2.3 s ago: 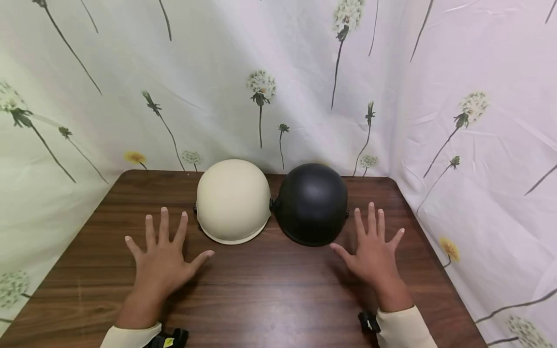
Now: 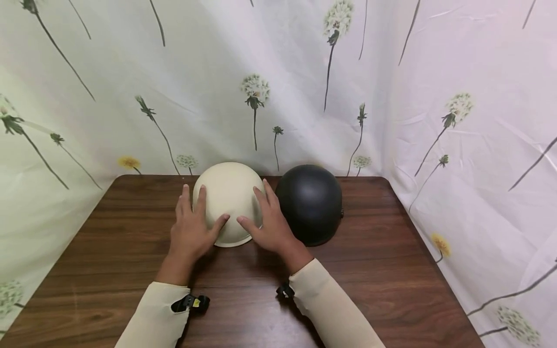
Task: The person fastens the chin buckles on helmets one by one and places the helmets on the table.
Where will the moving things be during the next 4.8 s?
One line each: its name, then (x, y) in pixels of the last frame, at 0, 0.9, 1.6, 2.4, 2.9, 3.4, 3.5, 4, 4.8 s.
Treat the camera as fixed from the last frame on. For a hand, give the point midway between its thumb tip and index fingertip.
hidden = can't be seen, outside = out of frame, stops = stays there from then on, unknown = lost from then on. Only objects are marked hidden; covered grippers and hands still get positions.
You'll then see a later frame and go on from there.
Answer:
left hand: (204, 200) (204, 201) (202, 202) (195, 197) (191, 198) (198, 200) stops
right hand: (236, 202) (238, 206) (236, 208) (224, 210) (222, 210) (224, 209) (223, 209) (217, 214) (220, 209)

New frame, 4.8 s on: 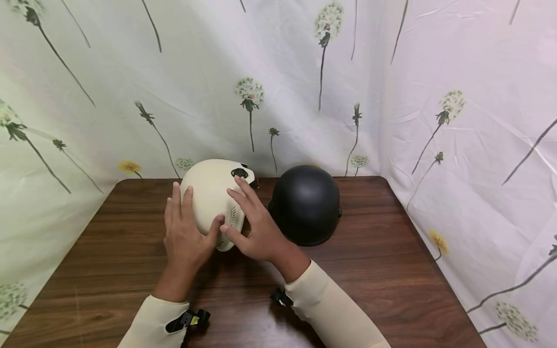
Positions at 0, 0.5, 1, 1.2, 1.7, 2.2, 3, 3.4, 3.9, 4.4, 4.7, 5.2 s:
left hand: (195, 202) (191, 200) (189, 205) (188, 203) (189, 200) (186, 198) (176, 207) (168, 213) (164, 219) (166, 223) (164, 220) (163, 203)
right hand: (215, 208) (219, 212) (213, 223) (210, 227) (214, 226) (220, 223) (221, 223) (223, 221) (225, 221) (229, 219) (232, 216) (233, 215)

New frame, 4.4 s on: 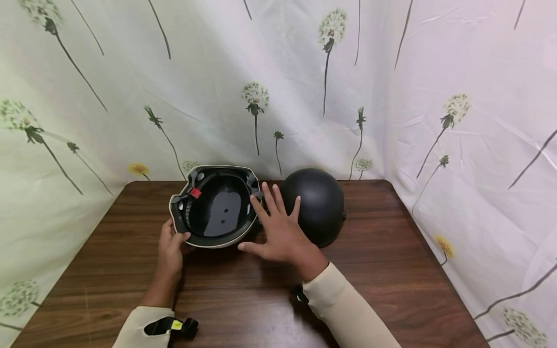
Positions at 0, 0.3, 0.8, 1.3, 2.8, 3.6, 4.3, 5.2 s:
left hand: (173, 224) (171, 221) (170, 204) (185, 194) stops

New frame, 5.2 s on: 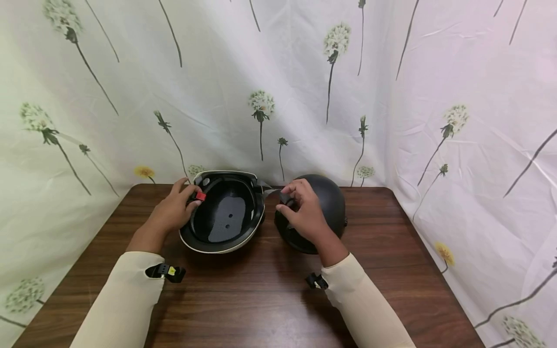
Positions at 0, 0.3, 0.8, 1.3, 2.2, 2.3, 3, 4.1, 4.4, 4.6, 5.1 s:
right hand: (268, 200) (278, 196) (293, 187) (306, 179) (315, 187) (318, 191) (334, 176) (324, 180) (313, 177) (303, 177) (282, 183)

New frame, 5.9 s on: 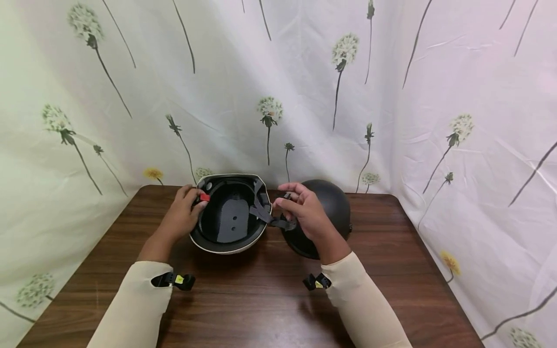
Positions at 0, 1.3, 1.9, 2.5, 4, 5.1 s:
cream helmet with chin strap: (230, 214) (230, 211) (230, 212) (234, 213) (240, 214) (241, 214)
left hand: (194, 198) (194, 195) (196, 198) (202, 199) (207, 204) (210, 207)
right hand: (267, 194) (225, 195) (223, 198) (220, 204) (219, 204) (217, 207)

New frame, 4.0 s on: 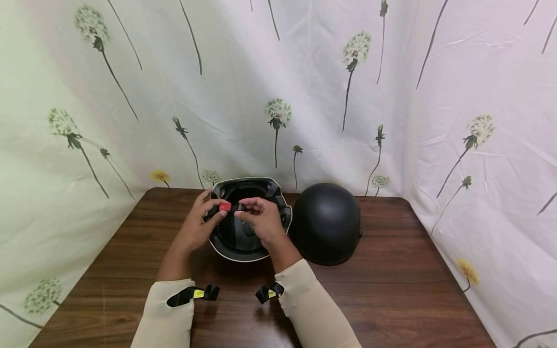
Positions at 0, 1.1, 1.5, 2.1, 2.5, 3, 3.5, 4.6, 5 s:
cream helmet with chin strap: (247, 218) (248, 219) (248, 218) (248, 219) (245, 222) (245, 223) (248, 224) (261, 227) (262, 226)
left hand: (214, 208) (217, 211) (212, 202) (210, 204) (207, 208) (213, 210) (214, 218) (226, 228) (223, 204)
right hand: (226, 208) (223, 212) (237, 209) (256, 209) (260, 208) (263, 209) (259, 206) (249, 205) (250, 205)

